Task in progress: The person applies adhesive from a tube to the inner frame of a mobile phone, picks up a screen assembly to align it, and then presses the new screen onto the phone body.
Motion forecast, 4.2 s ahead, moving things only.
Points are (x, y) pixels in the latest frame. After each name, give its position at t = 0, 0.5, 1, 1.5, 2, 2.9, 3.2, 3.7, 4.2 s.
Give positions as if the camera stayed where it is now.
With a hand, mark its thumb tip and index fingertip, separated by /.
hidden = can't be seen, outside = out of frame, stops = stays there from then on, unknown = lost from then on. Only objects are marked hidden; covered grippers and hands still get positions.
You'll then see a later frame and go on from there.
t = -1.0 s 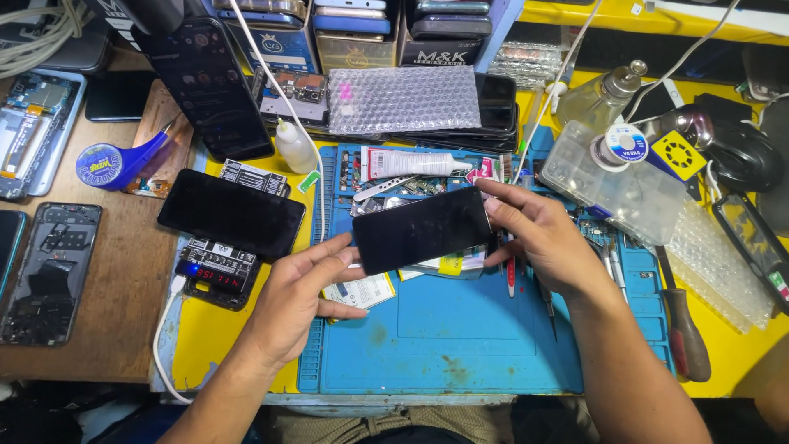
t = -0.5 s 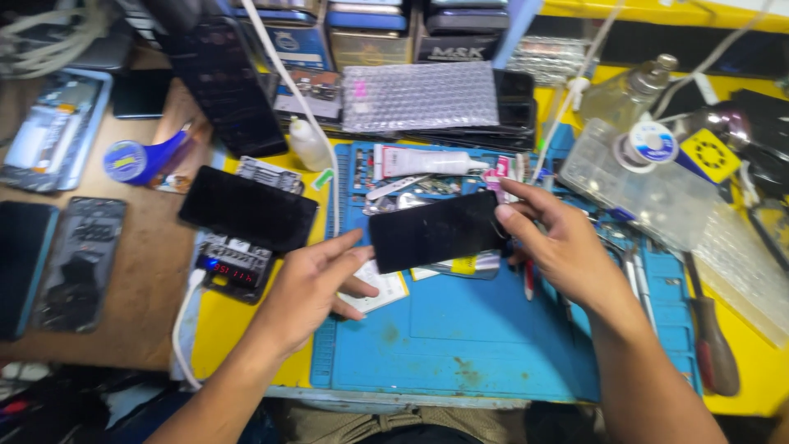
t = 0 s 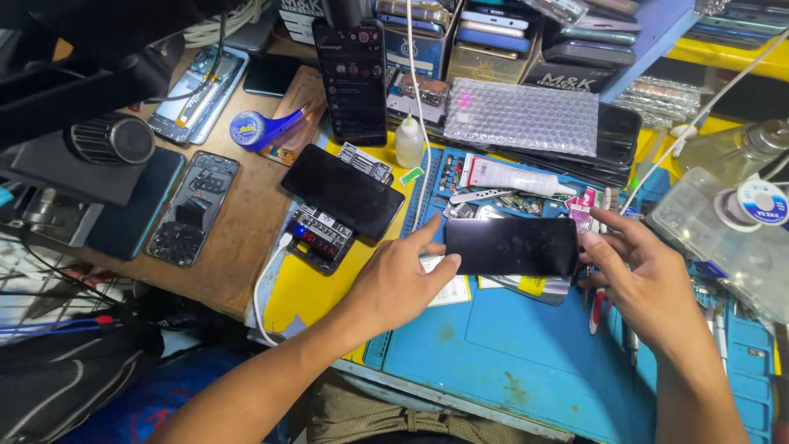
black phone screen assembly: (510, 247) (520, 242) (592, 174) (608, 129) (610, 141) (608, 146) (618, 144) (631, 154) (636, 165)
left hand: (454, 259)/(433, 213) (455, 264)/(439, 208) (517, 184)/(494, 129) (544, 119)/(523, 72) (555, 131)/(532, 86) (552, 144)/(538, 103) (550, 139)/(528, 115) (568, 154)/(545, 139) (589, 193)/(585, 190)
right hand: (589, 238)/(588, 213) (604, 236)/(608, 206) (689, 173)/(704, 139) (700, 116)/(699, 95) (702, 123)/(703, 103) (669, 146)/(692, 104) (603, 168)/(609, 168) (650, 170)/(678, 174) (662, 187)/(685, 169)

